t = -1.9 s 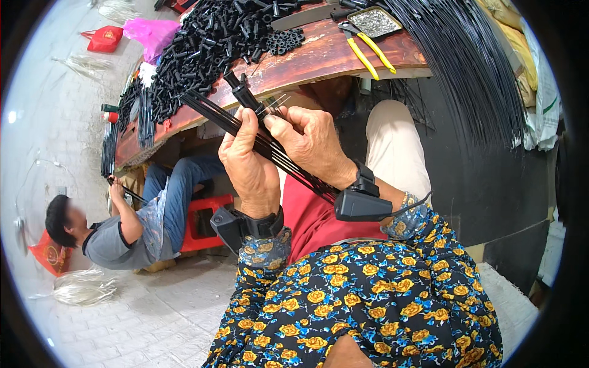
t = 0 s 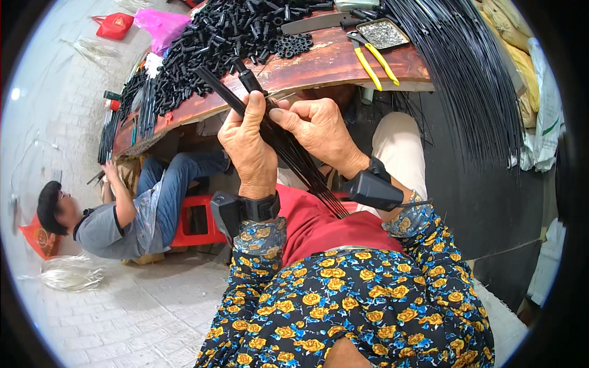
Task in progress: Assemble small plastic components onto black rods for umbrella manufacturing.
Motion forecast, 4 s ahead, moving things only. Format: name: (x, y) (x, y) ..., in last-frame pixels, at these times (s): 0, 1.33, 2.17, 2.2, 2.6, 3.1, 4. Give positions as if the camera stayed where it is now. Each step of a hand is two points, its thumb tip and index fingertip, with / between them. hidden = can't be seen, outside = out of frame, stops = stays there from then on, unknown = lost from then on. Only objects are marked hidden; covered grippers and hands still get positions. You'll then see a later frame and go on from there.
bundle of black umbrella ribs with plastic runner: (274, 136) (256, 150) (263, 136) (263, 136) (265, 139) (261, 141) (266, 140)
left hand: (253, 98)/(260, 99) (217, 125)/(249, 116) (221, 116)/(252, 105) (222, 116)/(252, 105) (224, 122)/(251, 108) (218, 123)/(248, 111) (225, 128)/(270, 112)
right hand: (273, 116)/(280, 127) (257, 138)/(273, 148) (258, 126)/(271, 133) (258, 126)/(270, 132) (263, 130)/(270, 135) (259, 130)/(265, 135) (272, 145)/(276, 137)

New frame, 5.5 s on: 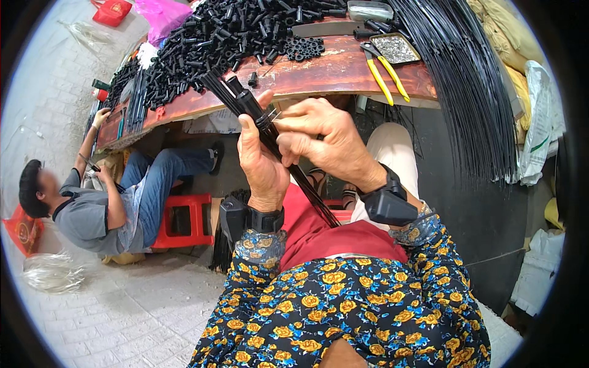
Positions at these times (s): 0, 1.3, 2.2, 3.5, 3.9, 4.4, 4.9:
bundle of black umbrella ribs with plastic runner: (271, 141) (277, 135) (269, 141) (292, 130) (294, 138) (299, 140) (300, 142)
yellow-handled pliers: (381, 70) (381, 70) (365, 73) (333, 117) (352, 147) (362, 152) (364, 160)
left hand: (235, 119)/(266, 98) (242, 117)/(276, 105) (230, 124)/(270, 134) (247, 106)/(309, 103) (298, 122)/(312, 104) (324, 141)/(327, 121) (323, 147)/(328, 116)
right hand: (283, 146)/(279, 128) (282, 120)/(286, 133) (368, 93)/(374, 72) (343, 125)/(334, 88) (357, 180)/(341, 155) (361, 195)/(354, 186) (362, 199)/(355, 198)

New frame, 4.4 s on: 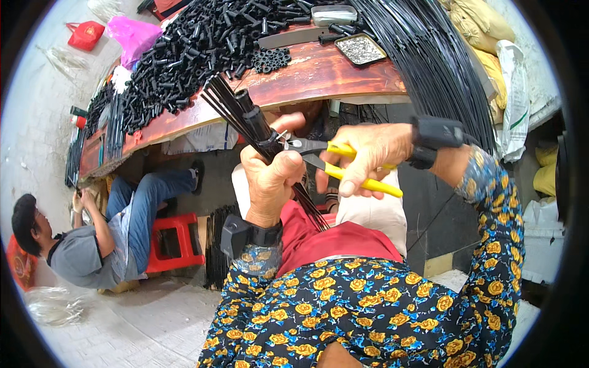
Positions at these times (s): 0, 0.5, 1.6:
yellow-handled pliers: (336, 158) (338, 165) (327, 139)
left hand: (296, 153)/(298, 131) (296, 158)/(298, 126) (219, 132)/(298, 128)
right hand: (340, 200)/(332, 192) (341, 204)/(335, 203) (350, 152)/(331, 120)

